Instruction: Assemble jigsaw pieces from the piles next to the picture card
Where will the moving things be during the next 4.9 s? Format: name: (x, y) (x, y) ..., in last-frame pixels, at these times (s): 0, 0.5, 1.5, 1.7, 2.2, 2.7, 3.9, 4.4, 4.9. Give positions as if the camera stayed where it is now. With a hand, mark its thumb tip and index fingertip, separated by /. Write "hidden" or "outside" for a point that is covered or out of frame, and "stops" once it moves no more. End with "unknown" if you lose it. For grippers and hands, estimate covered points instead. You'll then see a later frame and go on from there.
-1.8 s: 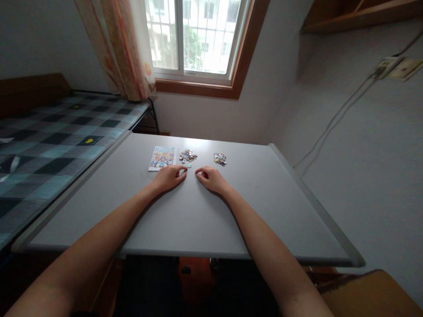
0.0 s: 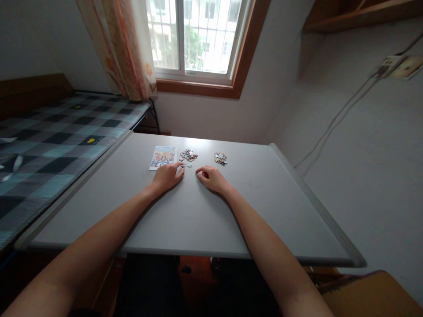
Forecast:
small dark-patterned jigsaw piece: (184, 164) (184, 166) (184, 167) (184, 166) (184, 169) (188, 172) stops
left hand: (183, 170)/(182, 165) (184, 171)/(183, 167) (183, 170)/(182, 167) (181, 169)/(181, 160) (184, 170)/(181, 173) (181, 172)/(183, 171) (183, 174)/(185, 172) (183, 173)/(186, 170) (188, 174)/(185, 174)

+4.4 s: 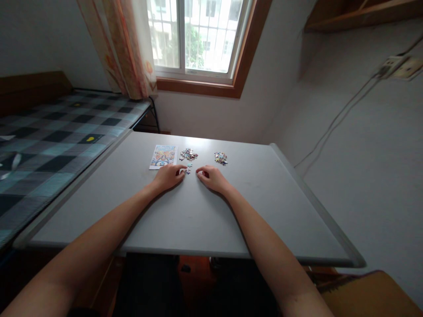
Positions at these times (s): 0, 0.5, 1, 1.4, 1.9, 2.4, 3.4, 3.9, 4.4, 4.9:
left hand: (183, 173)/(186, 169) (188, 173)/(185, 173) (186, 174)/(187, 171) (185, 175)/(187, 170) (185, 175)/(187, 173) (183, 172)/(187, 169) (188, 175)/(191, 169) (187, 174)/(192, 166) (191, 182)/(191, 176) (189, 180)/(190, 178)

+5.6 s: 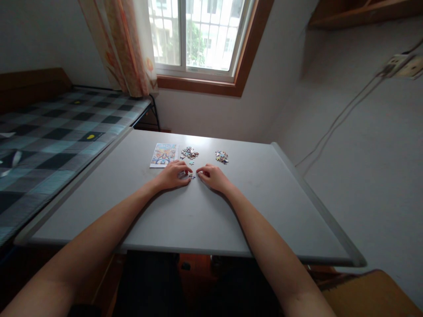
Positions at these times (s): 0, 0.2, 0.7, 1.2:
left hand: (190, 179)/(192, 175) (190, 179)/(192, 175) (187, 178)/(192, 175) (184, 172)/(187, 171)

